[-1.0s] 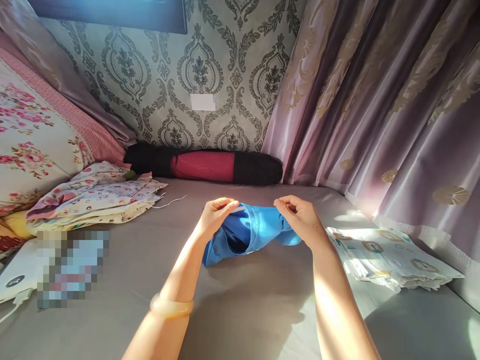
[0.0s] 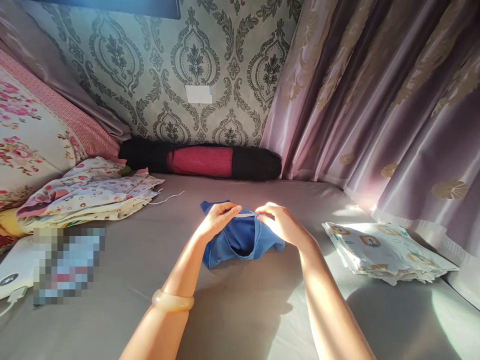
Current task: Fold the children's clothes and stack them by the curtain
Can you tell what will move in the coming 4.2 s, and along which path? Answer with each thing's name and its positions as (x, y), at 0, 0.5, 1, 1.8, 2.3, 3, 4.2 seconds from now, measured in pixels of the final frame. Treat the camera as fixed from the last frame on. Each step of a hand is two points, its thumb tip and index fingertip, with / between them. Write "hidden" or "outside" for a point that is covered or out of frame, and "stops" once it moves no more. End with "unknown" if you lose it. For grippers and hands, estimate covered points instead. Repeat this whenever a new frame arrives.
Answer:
blue Pepsi T-shirt: (240, 236) (238, 235) (238, 234) (244, 231) (246, 275) (239, 239) (248, 180)
left hand: (243, 208)/(244, 213) (230, 222)/(228, 222) (226, 239)/(222, 238) (213, 207)/(212, 204) (176, 215)/(185, 195) (199, 168)/(200, 167) (197, 106)/(196, 109)
right hand: (259, 216)/(253, 215) (265, 210)/(263, 211) (267, 208)/(265, 211) (278, 211)/(272, 208) (346, 203)/(324, 189) (292, 187)/(288, 184) (291, 123)/(287, 131)

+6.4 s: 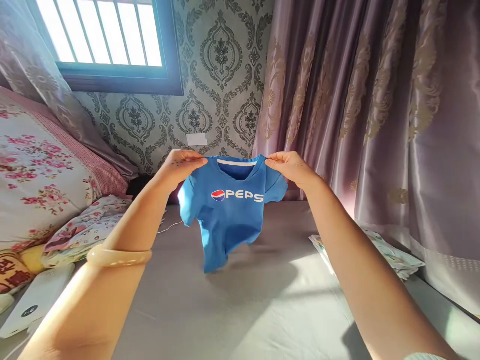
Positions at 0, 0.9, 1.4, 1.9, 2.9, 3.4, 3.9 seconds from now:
blue Pepsi T-shirt: (231, 208) (233, 207) (228, 237) (223, 301) (230, 301) (231, 290) (230, 286)
right hand: (263, 160)/(264, 163) (269, 161)/(268, 158) (294, 163)/(285, 157) (276, 178)/(271, 178) (254, 219)/(252, 221) unknown

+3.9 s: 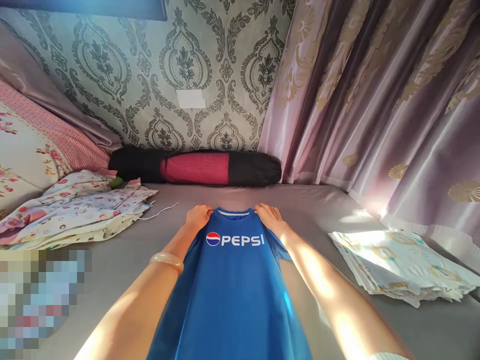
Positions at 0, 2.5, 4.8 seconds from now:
blue Pepsi T-shirt: (231, 285) (227, 291) (229, 297)
left hand: (211, 209)/(212, 212) (177, 218)/(179, 218) (172, 329)/(161, 330)
right hand: (258, 209)/(255, 214) (289, 222)/(288, 222) (306, 326)/(307, 330)

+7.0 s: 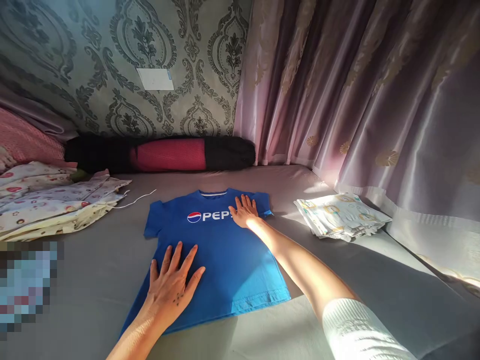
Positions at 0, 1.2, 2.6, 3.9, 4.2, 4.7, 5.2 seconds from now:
left hand: (200, 269)/(195, 247) (192, 258)/(185, 240) (244, 218)/(244, 219) (272, 207)/(269, 203) (266, 203)/(264, 202) (248, 195)/(246, 193) (234, 198)/(233, 195)
right hand: (231, 206)/(237, 198) (220, 208)/(224, 198) (284, 255)/(294, 264) (278, 275)/(291, 279) (278, 274)/(285, 277) (281, 274)/(283, 275) (276, 281)/(266, 268)

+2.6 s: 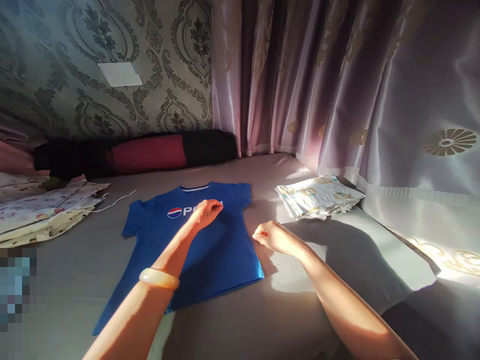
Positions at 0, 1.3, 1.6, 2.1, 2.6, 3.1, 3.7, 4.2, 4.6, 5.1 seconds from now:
left hand: (222, 208)/(224, 209) (253, 195)/(250, 192) (247, 192)/(245, 191) (227, 186)/(226, 184) (214, 189)/(213, 187) (212, 187)/(206, 185) (213, 199)/(215, 190) (211, 199)/(212, 189) stops
right hand: (259, 238)/(268, 245) (252, 256)/(264, 259) (253, 255)/(260, 258) (256, 256)/(258, 256) (249, 262)/(241, 252) (243, 277)/(228, 261) (228, 242)/(225, 225) (223, 208)/(222, 199) (222, 192)/(221, 185) (220, 189)/(223, 182)

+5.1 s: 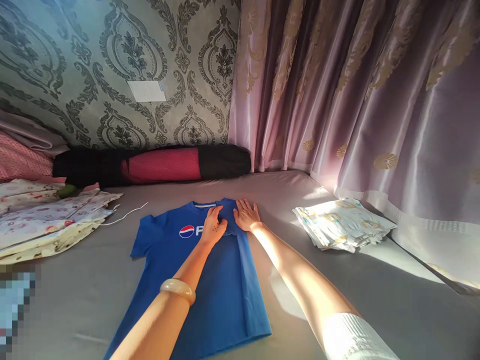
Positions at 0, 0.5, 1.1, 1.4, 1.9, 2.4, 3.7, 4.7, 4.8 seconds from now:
left hand: (223, 220)/(225, 207) (219, 215)/(226, 206) (223, 220)/(230, 208) (226, 222)/(236, 217) (215, 215)/(221, 214) unknown
right hand: (235, 208)/(237, 200) (229, 224)/(233, 212) (245, 215)/(246, 204) (247, 214)/(248, 206) (231, 210)/(234, 201) (222, 213)/(232, 203) (224, 235)/(225, 220) (222, 285)/(218, 258) (222, 285)/(217, 259)

